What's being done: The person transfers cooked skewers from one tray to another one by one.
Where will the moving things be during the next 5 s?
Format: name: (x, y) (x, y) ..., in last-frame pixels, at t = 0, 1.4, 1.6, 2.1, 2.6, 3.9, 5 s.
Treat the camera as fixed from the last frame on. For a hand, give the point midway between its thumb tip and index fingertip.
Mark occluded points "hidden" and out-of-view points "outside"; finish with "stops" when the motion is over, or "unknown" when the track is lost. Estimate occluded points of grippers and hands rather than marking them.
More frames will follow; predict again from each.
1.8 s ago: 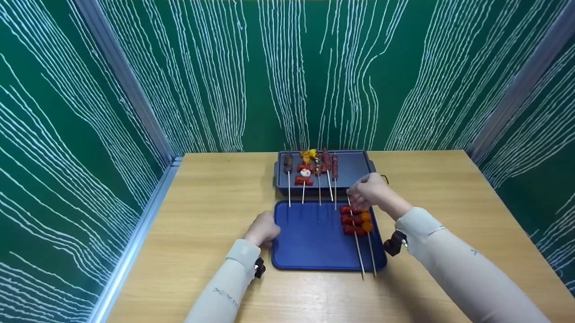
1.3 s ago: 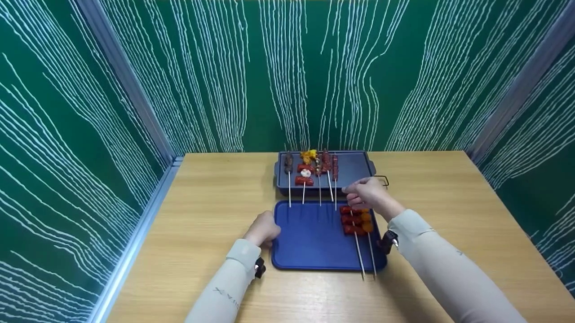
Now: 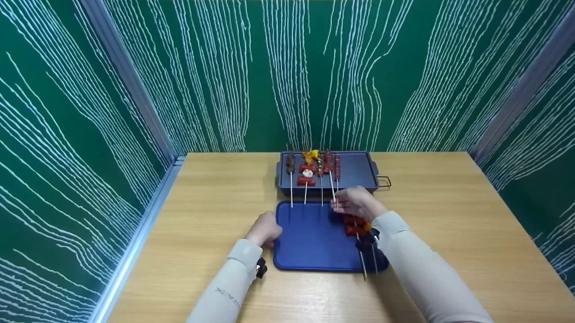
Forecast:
thin red meat skewer: (338, 173) (342, 168) (343, 166) (344, 162) (346, 163) (348, 177) (347, 208)
right hand: (348, 194) (352, 189) (355, 188) (357, 187) (360, 189) (363, 210) (365, 242)

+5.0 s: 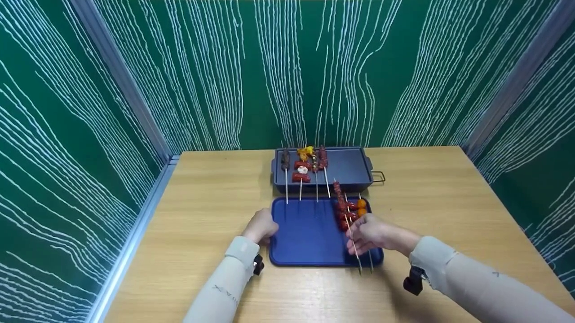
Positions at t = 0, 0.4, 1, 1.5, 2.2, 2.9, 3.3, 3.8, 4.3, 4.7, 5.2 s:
thin red meat skewer: (341, 203) (338, 213) (337, 217) stops
right hand: (360, 236) (359, 247) (355, 247) (351, 247) (351, 249) (351, 238) (350, 214) (347, 193) (346, 185) (340, 186) (336, 185)

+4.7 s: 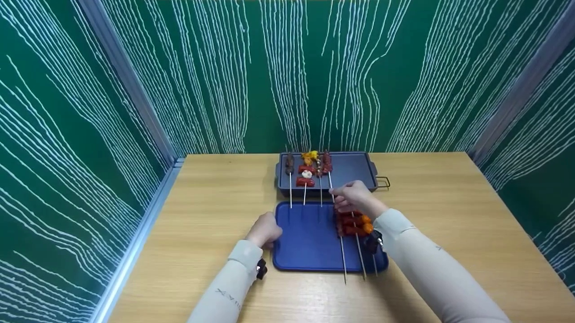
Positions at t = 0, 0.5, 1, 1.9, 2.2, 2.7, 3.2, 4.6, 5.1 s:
right hand: (344, 191) (340, 190) (337, 190) (339, 189) (341, 187) (345, 185) (347, 184) (346, 200) (345, 210)

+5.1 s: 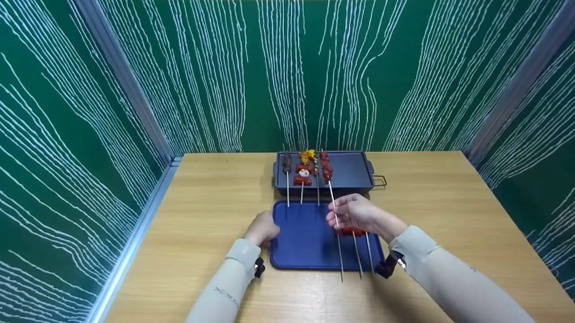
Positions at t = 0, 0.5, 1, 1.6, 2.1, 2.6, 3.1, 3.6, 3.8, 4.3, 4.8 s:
chunky red meat skewer: (328, 172) (328, 179) (328, 191) (333, 211) (327, 221) (329, 219) (328, 219) (326, 218) stops
right hand: (342, 208) (343, 218) (346, 229) (350, 251) (343, 257) (342, 253) (340, 253) (341, 253) (341, 252) (344, 235) (342, 214)

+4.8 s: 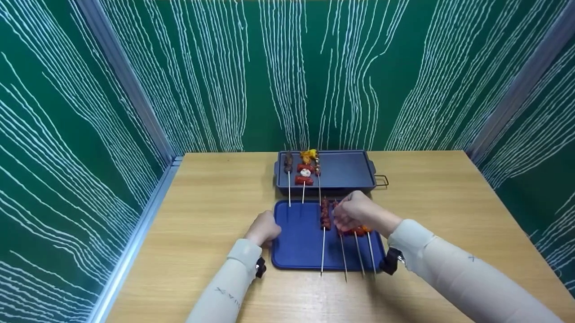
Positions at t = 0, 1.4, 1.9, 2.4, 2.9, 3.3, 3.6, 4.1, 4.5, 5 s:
mixed meat and vegetable skewer: (318, 169) (318, 169) (318, 169) (319, 169) (319, 169) (320, 168) (324, 163) (326, 159) (326, 158) (330, 161)
right hand: (344, 214) (335, 191) (330, 194) (325, 192) (327, 192) (329, 190) (333, 186) (337, 186) (338, 186) (341, 193)

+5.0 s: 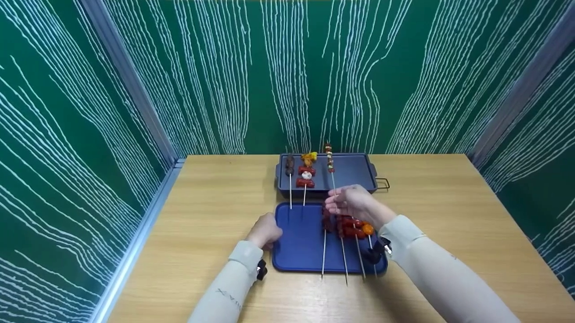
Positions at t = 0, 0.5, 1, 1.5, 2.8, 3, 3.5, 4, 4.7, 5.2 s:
mixed meat and vegetable skewer: (331, 164) (332, 174) (333, 185) (334, 198) (320, 222) stops
right hand: (342, 196) (345, 206) (348, 219) (349, 233) (336, 251) (334, 252) (330, 254) (331, 254) (335, 255) (344, 237)

